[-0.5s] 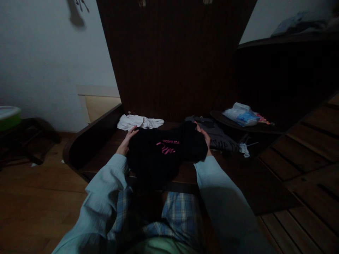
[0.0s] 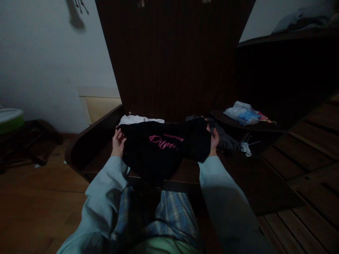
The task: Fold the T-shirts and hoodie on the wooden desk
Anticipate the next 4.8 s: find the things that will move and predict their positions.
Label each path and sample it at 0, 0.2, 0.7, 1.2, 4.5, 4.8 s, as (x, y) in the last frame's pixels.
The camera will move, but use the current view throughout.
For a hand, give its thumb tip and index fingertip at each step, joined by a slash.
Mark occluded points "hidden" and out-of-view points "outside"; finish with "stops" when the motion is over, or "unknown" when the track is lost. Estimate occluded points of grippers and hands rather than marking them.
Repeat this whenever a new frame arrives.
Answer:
black T-shirt with pink lettering: (160, 148) (161, 150) (156, 158) (155, 161) (152, 153) (149, 160)
left hand: (122, 129)/(120, 126) (135, 130)/(128, 125) (146, 160)/(148, 162) (153, 166)/(159, 158) (124, 134)/(136, 140) (137, 152)/(138, 152)
right hand: (214, 128)/(204, 121) (210, 128)/(201, 120) (172, 146)/(169, 137) (172, 145)/(169, 138) (201, 132)/(190, 130) (170, 151)/(171, 139)

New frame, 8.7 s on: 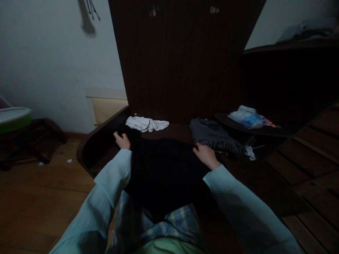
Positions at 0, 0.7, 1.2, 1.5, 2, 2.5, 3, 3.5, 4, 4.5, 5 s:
left hand: (122, 135)/(119, 130) (155, 148)/(156, 142) (158, 158)/(160, 150) (145, 144)/(147, 139) (117, 149)/(121, 142) (135, 152)/(136, 146) (158, 159)/(156, 150) (168, 158)/(166, 149) (153, 148)/(155, 144) (127, 144)/(128, 140) (121, 143)/(120, 142)
right hand: (195, 147)/(196, 147) (189, 148)/(186, 144) (174, 161)/(173, 155) (170, 171)/(170, 157) (169, 170)/(170, 157) (170, 165)/(170, 154) (185, 172)/(186, 160) (162, 148)/(160, 145) (179, 140)/(177, 136) (176, 143)/(185, 139) (176, 144)/(181, 139)

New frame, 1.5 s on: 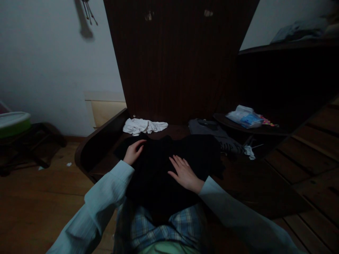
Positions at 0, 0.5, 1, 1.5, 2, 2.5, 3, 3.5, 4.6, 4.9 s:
left hand: (143, 146)/(146, 141) (116, 152)/(119, 145) (134, 154)/(135, 148) (157, 161)/(155, 151) (168, 159)/(165, 151) (152, 150)/(154, 145) (126, 146)/(127, 142) (120, 145)/(119, 144) (115, 171)/(115, 168) (118, 151)/(118, 149)
right hand: (169, 172)/(169, 159) (168, 171)/(169, 159) (169, 166)/(169, 156) (184, 173)/(185, 161) (161, 150)/(159, 146) (178, 141)/(176, 137) (175, 145)/(184, 140) (175, 146)/(180, 140) (171, 153)/(168, 150) (171, 152)/(168, 150)

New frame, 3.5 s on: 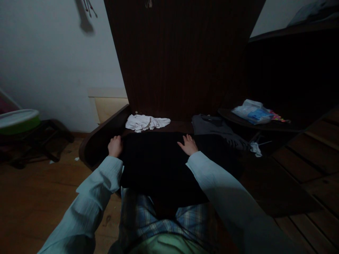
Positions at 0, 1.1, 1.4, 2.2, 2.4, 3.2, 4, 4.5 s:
black T-shirt with pink lettering: (165, 168) (167, 170) (167, 169) (171, 169) (171, 169) stops
left hand: (122, 141)/(121, 140) (117, 166)/(118, 164) (119, 146)/(121, 145) (144, 140)/(143, 138) (138, 139)/(139, 141) (139, 140)/(137, 142) (140, 142)/(139, 138) (140, 142)/(139, 138)
right hand: (177, 142)/(182, 136) (173, 149)/(170, 146) stops

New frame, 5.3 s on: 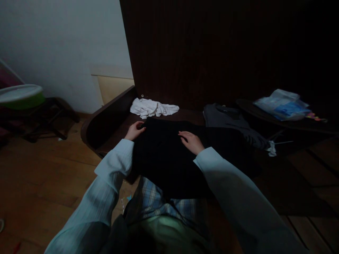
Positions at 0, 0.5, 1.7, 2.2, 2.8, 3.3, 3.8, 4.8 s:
left hand: (146, 128)/(145, 123) (146, 127)/(145, 122) (147, 128)/(146, 123) (146, 128)/(146, 123) (151, 130)/(159, 123) (144, 124)/(143, 118) (148, 129)/(145, 127) (146, 127)/(144, 120)

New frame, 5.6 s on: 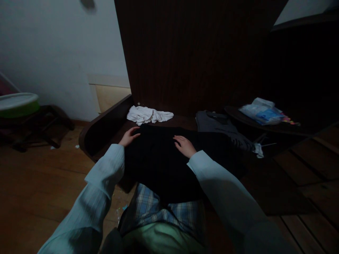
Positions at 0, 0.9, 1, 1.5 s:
left hand: (141, 134)/(140, 128) (139, 143)/(139, 131) (140, 152)/(141, 138) (134, 154)/(142, 149)
right hand: (175, 142)/(172, 139) (174, 141)/(171, 136) (175, 141)/(171, 136) (158, 143)/(154, 134)

